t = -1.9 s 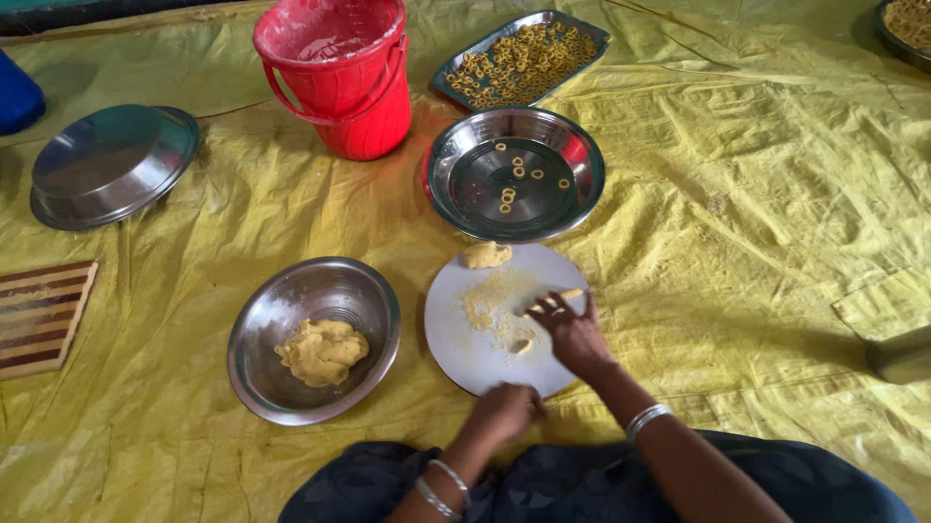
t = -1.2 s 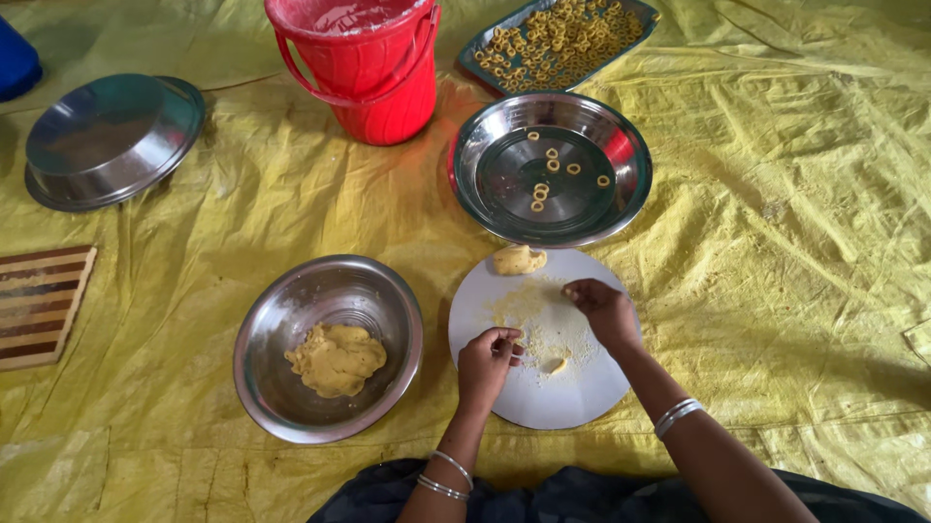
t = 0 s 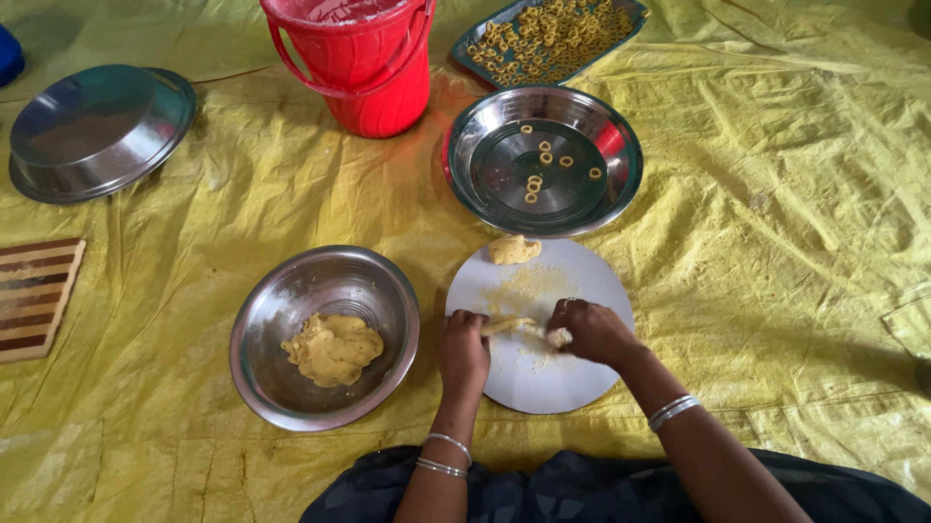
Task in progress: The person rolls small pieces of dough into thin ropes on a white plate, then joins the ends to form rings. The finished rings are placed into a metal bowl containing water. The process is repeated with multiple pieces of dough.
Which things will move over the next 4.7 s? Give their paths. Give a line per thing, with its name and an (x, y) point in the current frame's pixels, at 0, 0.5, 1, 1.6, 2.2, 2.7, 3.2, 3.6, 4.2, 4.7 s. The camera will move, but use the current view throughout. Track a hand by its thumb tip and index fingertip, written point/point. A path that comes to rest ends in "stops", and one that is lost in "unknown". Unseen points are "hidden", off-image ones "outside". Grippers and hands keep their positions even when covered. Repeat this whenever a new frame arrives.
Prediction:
thick dough rope: (506, 325) (514, 324) (501, 321) (521, 331) (500, 319) (493, 322) (485, 325) stops
small thin dough piece: (559, 337) (573, 286) (573, 286) (573, 286) (579, 288) (503, 335) hidden hidden hidden (517, 363)
left hand: (484, 338)/(485, 321) (490, 332)/(496, 322) (481, 339)/(488, 311) (504, 355)/(499, 329) (489, 328)/(486, 320) (488, 302)/(513, 295) (512, 324)/(540, 303) (485, 330)/(504, 301) (494, 336)/(539, 318) (527, 343)/(513, 292)
right hand: (554, 351)/(548, 334) (527, 336)/(529, 288) (492, 360)/(522, 305) (547, 335)/(544, 317) (582, 287)/(583, 285) (524, 335)/(519, 315) (505, 331)/(520, 267) (467, 341)/(498, 277) (504, 309)/(541, 260) (609, 272)/(580, 248)

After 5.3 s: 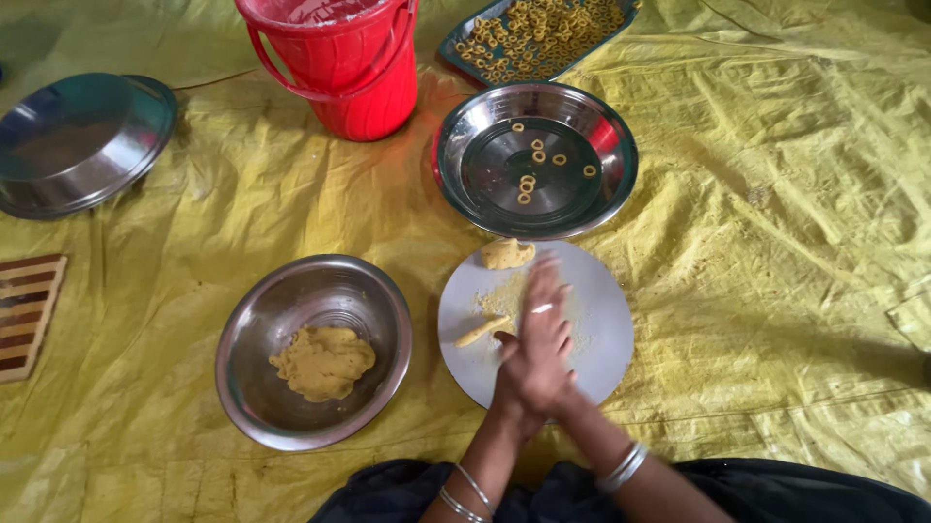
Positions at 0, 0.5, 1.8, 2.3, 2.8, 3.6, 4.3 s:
left hand: (494, 329)/(538, 308) (472, 336)/(522, 315) (450, 335)/(499, 305) (448, 337)/(493, 303) (432, 331)/(481, 293) (481, 340)/(534, 311) (460, 336)/(499, 306)
right hand: (494, 337)/(525, 273) (476, 325)/(515, 267) (502, 315)/(519, 273) (471, 354)/(487, 297) (474, 356)/(490, 309) (486, 343)/(525, 280) (462, 353)/(497, 289)

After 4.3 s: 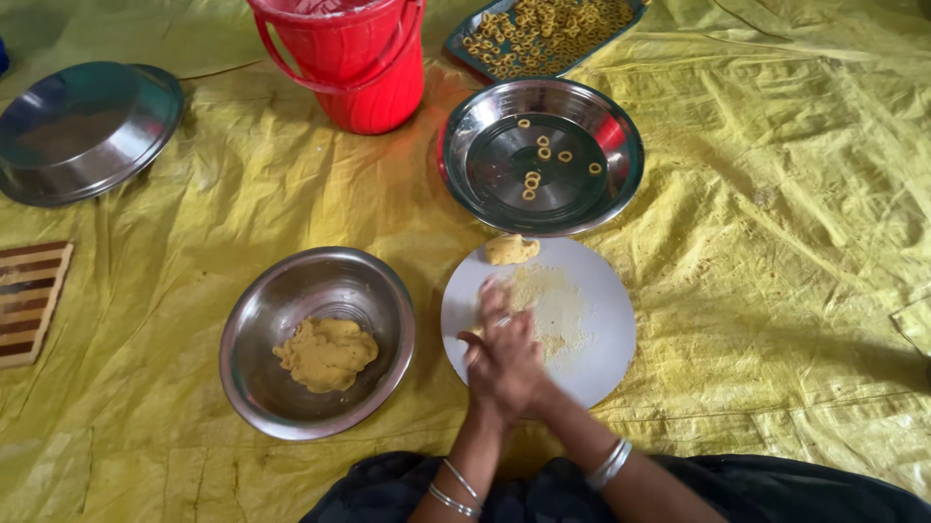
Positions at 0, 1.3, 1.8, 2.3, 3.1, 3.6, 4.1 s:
small thin dough piece: hidden (566, 340) (566, 340) (556, 315) (575, 318) (573, 318) (565, 315)
left hand: (460, 333)/(499, 303) (486, 309)/(516, 302) (510, 327)/(522, 317) (513, 331)/(522, 319) (494, 329)/(502, 312) (491, 322)/(499, 309) (497, 320)/(495, 304)
right hand: (461, 350)/(497, 286) (572, 275)/(570, 262) (567, 313)/(550, 312) (581, 296)/(573, 295) (521, 348)/(550, 298) (517, 363)/(558, 312) (536, 350)/(568, 302)

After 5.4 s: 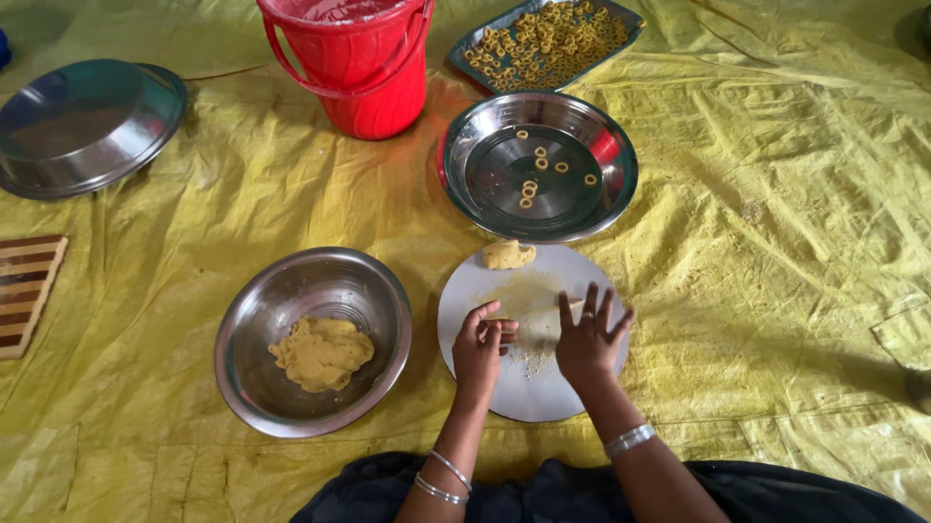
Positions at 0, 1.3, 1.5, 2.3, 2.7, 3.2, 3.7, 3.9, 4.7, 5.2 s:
small thin dough piece: (567, 304) (575, 325) (558, 332) (570, 307) (575, 324) (565, 327) (576, 318) (572, 317) hidden hidden
left hand: (497, 323)/(498, 305) (503, 328)/(505, 312) (496, 323)/(505, 309) (482, 337)/(491, 325) (489, 335)/(494, 322) (491, 335)/(497, 321) (497, 340)/(504, 327) (498, 339)/(507, 323) (502, 335)/(508, 333) (498, 328)/(505, 307)
right hand: (577, 344)/(568, 299) (591, 350)/(578, 314) (546, 390)/(574, 336) (499, 345)/(538, 291) (516, 363)/(557, 314) (548, 386)/(577, 334) (523, 360)/(548, 310) (516, 355)/(549, 307) (532, 358)/(558, 307) (528, 363)/(554, 307)

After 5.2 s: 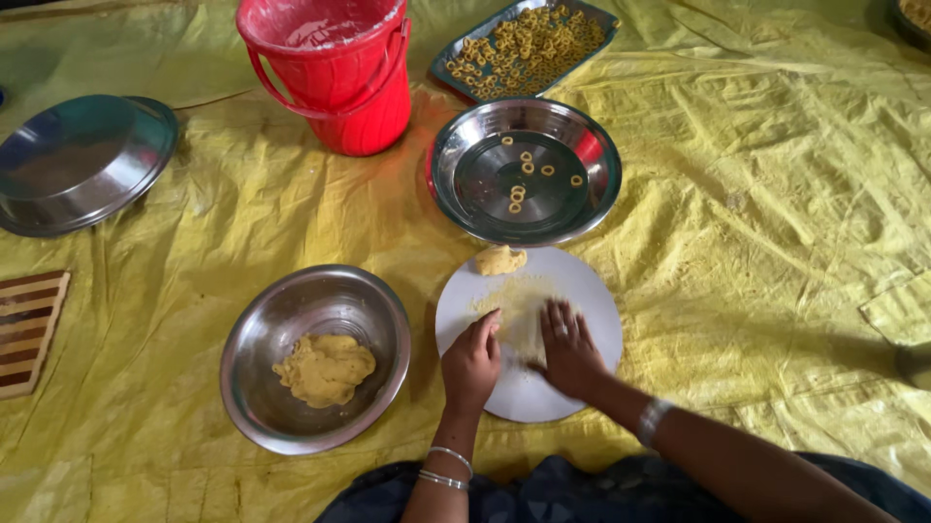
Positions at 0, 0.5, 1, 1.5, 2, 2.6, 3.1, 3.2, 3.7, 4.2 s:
small thin dough piece: hidden hidden (546, 315) (551, 304) (552, 321) (534, 340) (521, 337) (514, 327) stops
left hand: (491, 333)/(495, 312) (489, 331)/(489, 308) (490, 332)/(493, 311) (535, 358)/(539, 351) (540, 364)/(544, 354) (521, 338)/(532, 346) (511, 334)/(515, 334) (505, 329)/(508, 329) (494, 312)/(499, 313) (507, 321)/(512, 326)
right hand: (523, 366)/(546, 309) (511, 349)/(535, 294) (550, 322)/(574, 276) (569, 319)/(570, 312) (569, 320)/(575, 312) (554, 344)/(558, 346) (527, 332)/(529, 322) (529, 330)/(534, 315) (524, 322)/(521, 307) (520, 328)/(520, 323)

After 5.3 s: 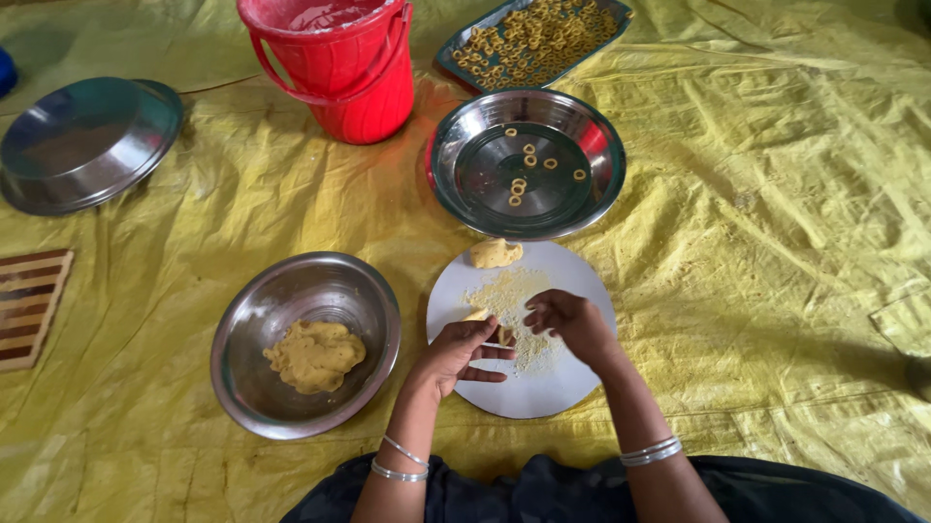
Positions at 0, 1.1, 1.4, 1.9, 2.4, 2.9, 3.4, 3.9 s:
small thin dough piece: (503, 336) (519, 311) (513, 321) (515, 322) (509, 324) (509, 329) (508, 334) (505, 320)
small dough ring: (532, 312) (498, 129) stops
left hand: (494, 317)/(503, 333) (507, 348)/(515, 351) (494, 331)/(500, 327) (501, 327)/(503, 317) (497, 320)/(492, 302) (503, 328)/(497, 307) (503, 323)/(499, 304) (502, 324)/(503, 311)
right hand: (538, 307)/(529, 306) (520, 314)/(522, 310) (521, 317)/(517, 309) (523, 312)/(520, 308) (521, 322)/(521, 316) (515, 326)/(515, 320) (537, 300)/(533, 286) (539, 307)/(532, 293)

